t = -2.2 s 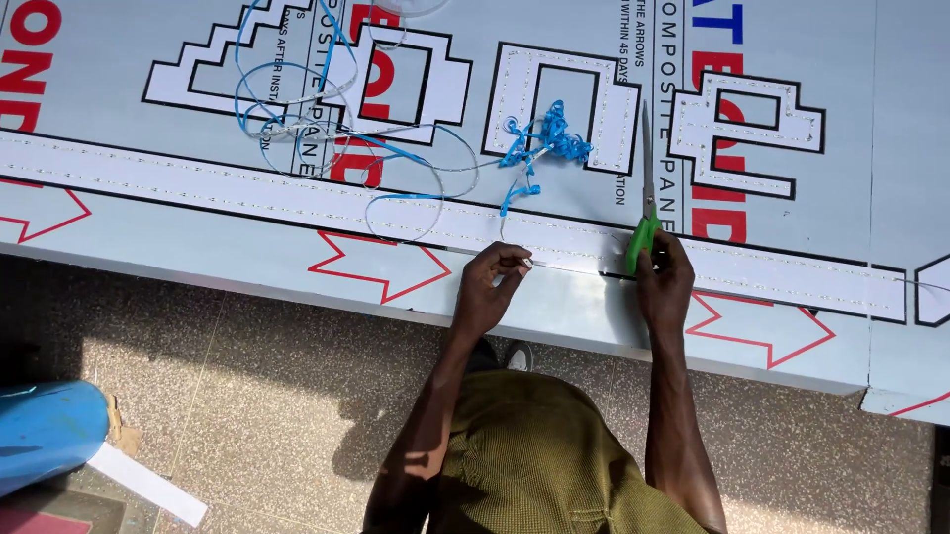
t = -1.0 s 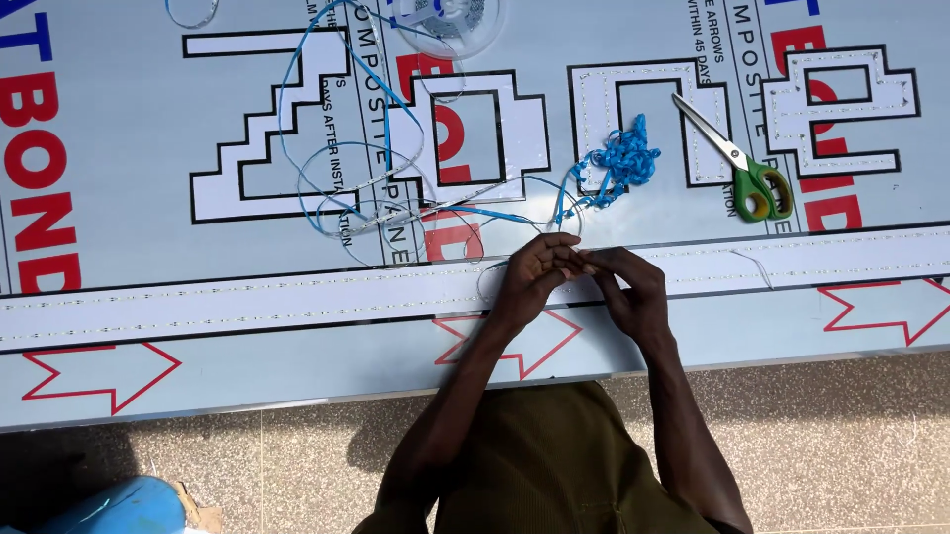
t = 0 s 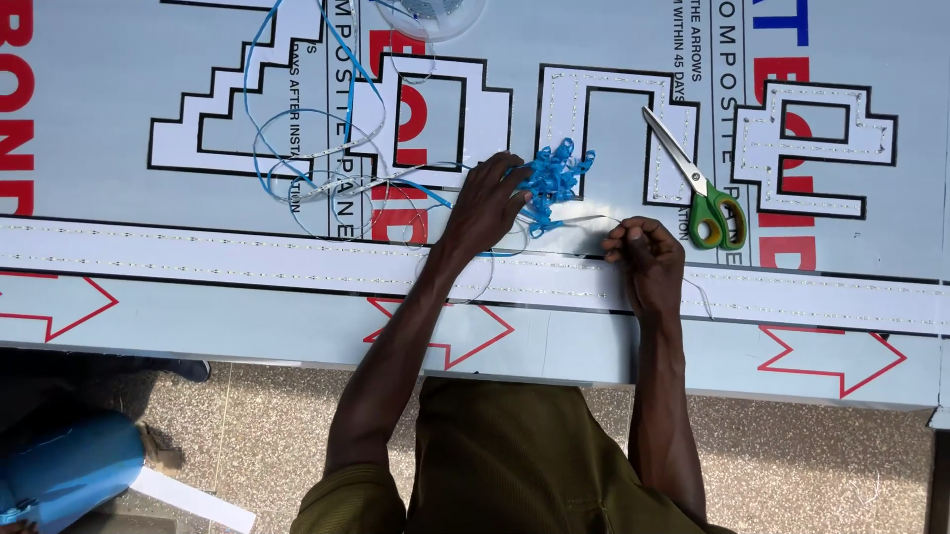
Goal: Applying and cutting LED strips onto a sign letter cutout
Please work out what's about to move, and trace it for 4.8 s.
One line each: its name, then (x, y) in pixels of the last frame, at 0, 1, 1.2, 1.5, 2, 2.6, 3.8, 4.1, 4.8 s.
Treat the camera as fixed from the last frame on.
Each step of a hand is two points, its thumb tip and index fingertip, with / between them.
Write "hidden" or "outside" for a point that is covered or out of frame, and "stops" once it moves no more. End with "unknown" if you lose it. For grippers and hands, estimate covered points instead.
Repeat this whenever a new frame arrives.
white LED strip with blue backing: (586, 220) (436, 256) (440, 243) (399, 200) (393, 204) (443, 183) (480, 113) (470, 114) (453, 122)
tangled clump of blue backing tape: (552, 178) (451, 178) (342, 147) (324, 172) stops
left hand: (528, 191)/(531, 177) (454, 206)/(467, 192) (336, 100)/(340, 94) (429, 139)/(451, 126) (346, 99)/(366, 90) (434, 190)/(446, 185) (478, 107)/(476, 113) (471, 106)/(470, 109) (448, 84)/(452, 87)
right hand: (632, 226)/(624, 225) (449, 279)/(450, 258) (459, 274)/(459, 257) (429, 214)/(422, 211) (418, 208)/(420, 187) (446, 191)/(449, 182) (480, 119)/(484, 108) (471, 121)/(473, 106) (454, 142)/(455, 132)

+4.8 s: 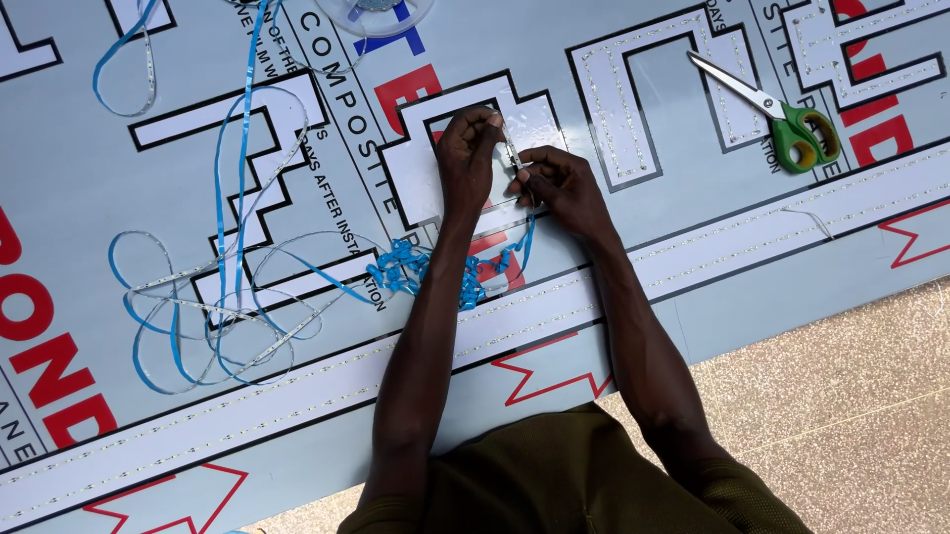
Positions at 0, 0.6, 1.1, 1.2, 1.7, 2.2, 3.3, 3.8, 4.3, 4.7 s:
white LED strip with blue backing: (512, 153) (515, 156) (524, 147) (525, 149) (531, 148) (545, 142) (542, 154) (559, 172) (558, 191) (553, 171)
left hand: (498, 117)/(500, 117) (504, 118)/(504, 118) (515, 108)/(514, 109) (516, 109)/(516, 113) (522, 109)/(522, 111) (534, 107)/(533, 108) (536, 112)/(531, 112) (555, 158)/(545, 146) (560, 189)/(544, 161) (556, 188)/(545, 160)
right hand: (519, 172)/(513, 161) (523, 180)/(517, 179) (538, 171)/(538, 130) (537, 172)/(533, 140) (539, 169)/(536, 141) (558, 167)/(552, 135) (564, 169)/(548, 139) (569, 191)/(572, 160) (590, 165)/(580, 145) (565, 173)/(579, 182)

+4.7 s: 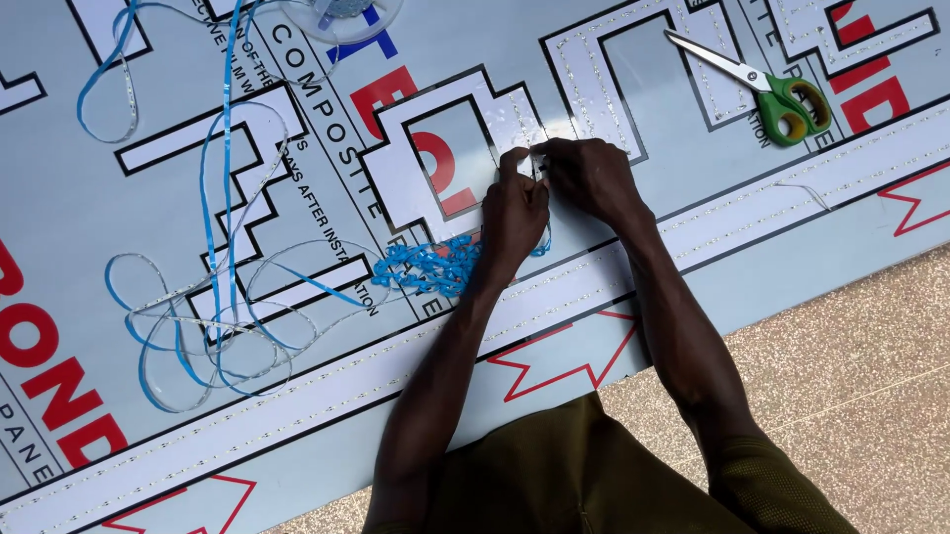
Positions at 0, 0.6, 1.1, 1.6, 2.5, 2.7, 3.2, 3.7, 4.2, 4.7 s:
white LED strip with blue backing: (537, 166) (529, 167) (520, 162) (519, 162) (370, 222) (451, 187) (503, 169) (502, 168) (509, 169) (510, 178)
tangled clump of blue backing tape: (430, 267) (430, 267) (430, 267) (430, 267) (218, 307) (239, 310) stops
left hand: (542, 183)/(528, 156) (519, 170)/(516, 183) (509, 165)/(504, 177) (504, 166)/(503, 178) (203, 270)/(197, 275) (285, 225)/(265, 219) (483, 173)/(478, 176) (495, 184)/(494, 183) (497, 175)/(496, 175) (510, 184)/(504, 184)
right hand: (549, 168)/(564, 175) (542, 158)/(535, 154) (531, 155)/(535, 150) (535, 155)/(543, 149) (454, 173)/(448, 135) (554, 149)/(551, 133) (533, 174)/(525, 163) (537, 181)/(514, 164) (526, 173)/(520, 165) (515, 166)/(513, 165)

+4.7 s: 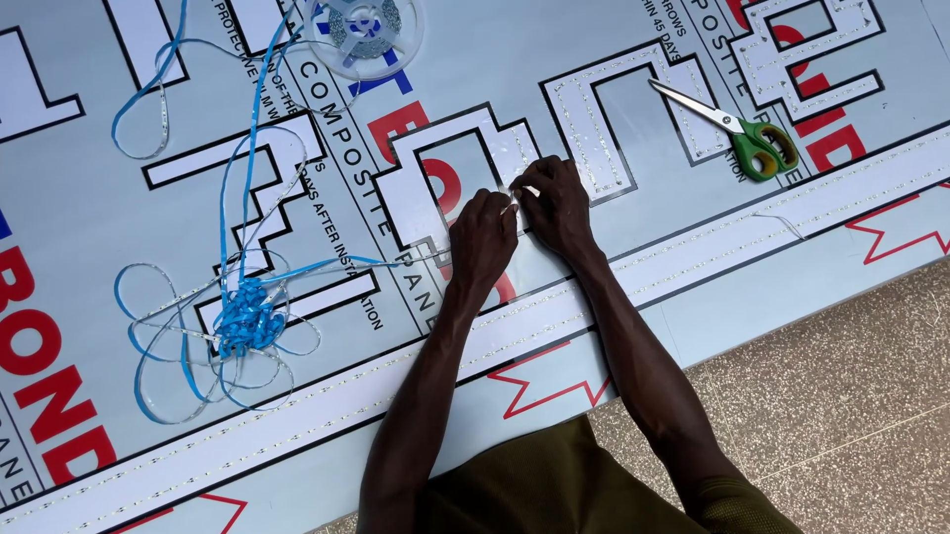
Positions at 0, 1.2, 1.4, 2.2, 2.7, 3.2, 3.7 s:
white LED strip with blue backing: (514, 202) (505, 177) (505, 176) (499, 162) (495, 141) (489, 132) (481, 130)
left hand: (514, 206)/(508, 207) (510, 166)/(497, 167) (514, 155)/(499, 164) (490, 147)/(482, 144) (489, 124)/(489, 113) (483, 118)/(486, 97) (473, 102)/(477, 104)
right hand: (518, 191)/(516, 190) (522, 192)/(514, 183) (521, 192)/(514, 186) (529, 208)/(510, 176) (521, 213)/(505, 173) (498, 194)/(501, 160) (489, 175)/(491, 143)

